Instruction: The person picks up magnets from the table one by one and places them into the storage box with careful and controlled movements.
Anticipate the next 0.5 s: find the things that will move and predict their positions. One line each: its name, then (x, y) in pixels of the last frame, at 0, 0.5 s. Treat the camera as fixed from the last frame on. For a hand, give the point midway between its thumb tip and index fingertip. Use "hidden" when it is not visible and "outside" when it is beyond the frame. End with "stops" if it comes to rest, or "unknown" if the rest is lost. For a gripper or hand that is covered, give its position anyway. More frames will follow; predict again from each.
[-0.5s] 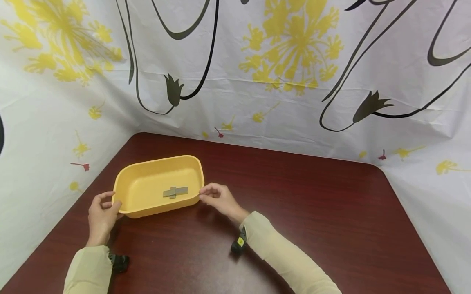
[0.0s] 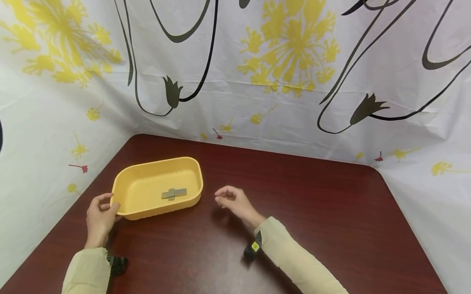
right hand: (220, 197) (233, 200)

